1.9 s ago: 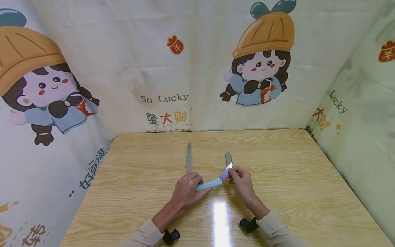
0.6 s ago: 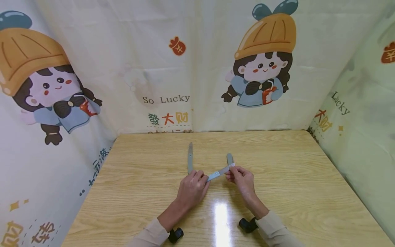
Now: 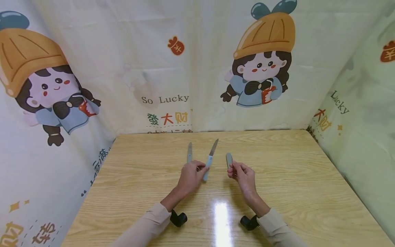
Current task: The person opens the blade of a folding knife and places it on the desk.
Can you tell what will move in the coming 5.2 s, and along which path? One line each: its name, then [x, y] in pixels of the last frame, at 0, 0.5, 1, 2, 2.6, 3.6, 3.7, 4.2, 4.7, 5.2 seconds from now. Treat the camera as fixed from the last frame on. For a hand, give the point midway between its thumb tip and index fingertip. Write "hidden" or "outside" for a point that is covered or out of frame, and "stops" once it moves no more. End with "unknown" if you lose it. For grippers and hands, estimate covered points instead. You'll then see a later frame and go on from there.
gray-green folding knife: [230, 162] [230, 162] [230, 162] [230, 162] [230, 165] [221, 169] [221, 170] [220, 174] [218, 174] [217, 178]
left hand: [208, 170] [206, 166] [205, 165] [206, 155] [213, 166] [218, 166] [219, 167] [219, 170] [217, 170] [217, 174]
right hand: [232, 165] [234, 169] [234, 170] [235, 161] [227, 164] [220, 170] [220, 171] [218, 175] [222, 165] [220, 175]

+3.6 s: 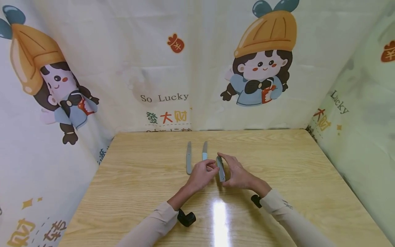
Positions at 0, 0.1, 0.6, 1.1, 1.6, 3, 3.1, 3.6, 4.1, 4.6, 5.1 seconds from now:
gray-green folding knife: [221, 169] [221, 169] [220, 174] [218, 173] [217, 178] [216, 181] [217, 182] [219, 186] stops
left hand: [218, 166] [218, 167] [219, 169] [217, 169] [217, 173] [212, 172] [212, 170] [216, 183] [216, 186] stops

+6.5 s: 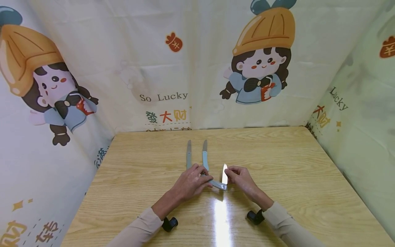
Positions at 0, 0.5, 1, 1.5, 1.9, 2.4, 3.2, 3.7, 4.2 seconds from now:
gray-green folding knife: [219, 185] [219, 184] [217, 183] [218, 183] [217, 182] [216, 178] [215, 174] [221, 167] [219, 167]

